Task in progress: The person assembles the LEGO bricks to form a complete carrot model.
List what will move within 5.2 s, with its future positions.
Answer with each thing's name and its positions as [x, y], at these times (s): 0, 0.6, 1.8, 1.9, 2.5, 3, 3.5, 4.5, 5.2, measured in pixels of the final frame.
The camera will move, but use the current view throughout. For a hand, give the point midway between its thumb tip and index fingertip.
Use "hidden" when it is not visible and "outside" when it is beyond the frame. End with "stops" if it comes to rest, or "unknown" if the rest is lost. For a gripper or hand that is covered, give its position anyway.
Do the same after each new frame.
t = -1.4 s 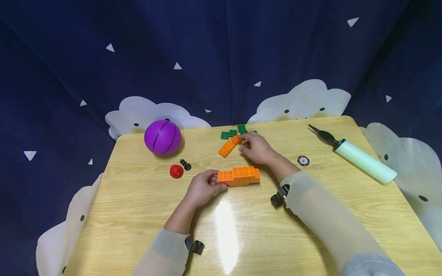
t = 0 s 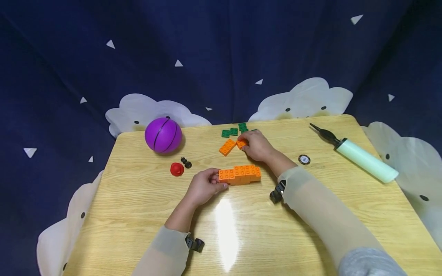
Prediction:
small orange LEGO brick: [241, 144] [243, 146] [239, 153] [238, 154] [230, 163] [228, 168] [229, 171] stops
right hand: [242, 143] [243, 145] [239, 152] [238, 154] [230, 163] [228, 169] [229, 172] stops

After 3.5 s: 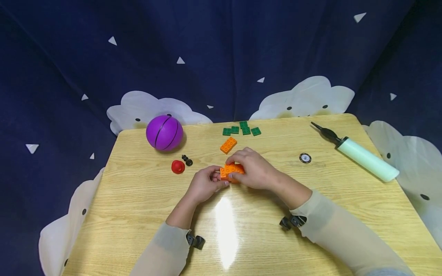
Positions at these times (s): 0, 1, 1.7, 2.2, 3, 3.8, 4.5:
right hand: [230, 170] [230, 172] [232, 172] [234, 166] [236, 151] [236, 143] [238, 146]

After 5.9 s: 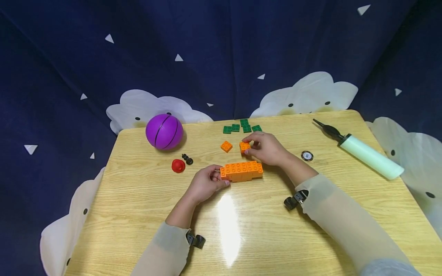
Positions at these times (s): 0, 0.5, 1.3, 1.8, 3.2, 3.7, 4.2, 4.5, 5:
small orange LEGO brick: [244, 147] [247, 150] [249, 154] [249, 162] stops
left hand: [228, 176] [229, 176] [229, 176] [228, 175] [228, 176] [223, 175] [221, 174] [222, 164] [223, 154]
right hand: [246, 146] [248, 149] [250, 154] [249, 163] [248, 165] [248, 165] [247, 165] [247, 165] [250, 162]

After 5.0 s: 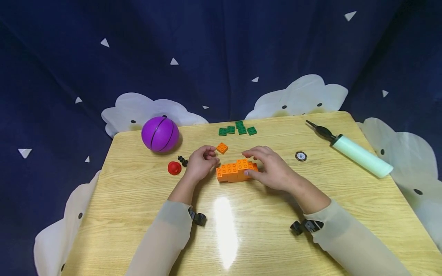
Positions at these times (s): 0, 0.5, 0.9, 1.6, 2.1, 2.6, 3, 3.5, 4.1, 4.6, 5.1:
small orange LEGO brick: [222, 148] [222, 148] [222, 147] [220, 147] [215, 150] [214, 152] [216, 153] [222, 160] [230, 165] [232, 164] [235, 159]
left hand: [219, 155] [222, 150] [224, 149] [220, 148] [216, 151] [215, 153] [217, 155] [223, 161] [230, 166] [232, 164] [236, 159]
right hand: [245, 163] [251, 168] stops

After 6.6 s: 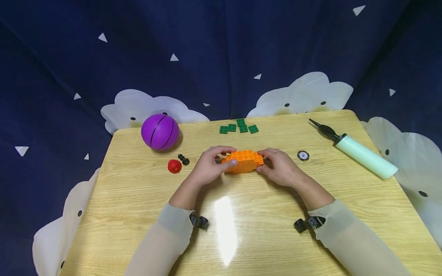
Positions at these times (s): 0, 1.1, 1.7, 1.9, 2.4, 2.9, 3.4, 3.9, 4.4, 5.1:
small green LEGO plate: [224, 130] [224, 130] [223, 130] [224, 130] [222, 136] [221, 139] [219, 142] [219, 146] [226, 151] [230, 155]
left hand: [238, 156] [227, 134] [226, 130] [227, 130] [224, 138] [224, 140] [223, 141] [223, 146] [230, 151] [234, 155]

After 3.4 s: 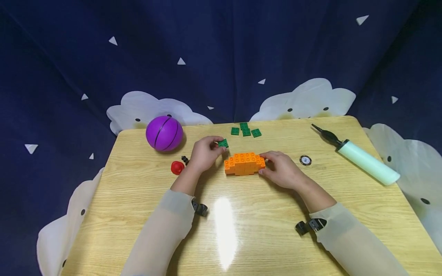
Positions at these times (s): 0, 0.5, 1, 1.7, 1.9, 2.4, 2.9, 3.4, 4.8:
small green LEGO plate: [223, 144] [223, 148] [230, 154] [234, 157] stops
left hand: [226, 144] [226, 148] [233, 154] [238, 158] [238, 158] [239, 158] [239, 158] [235, 150] [232, 136]

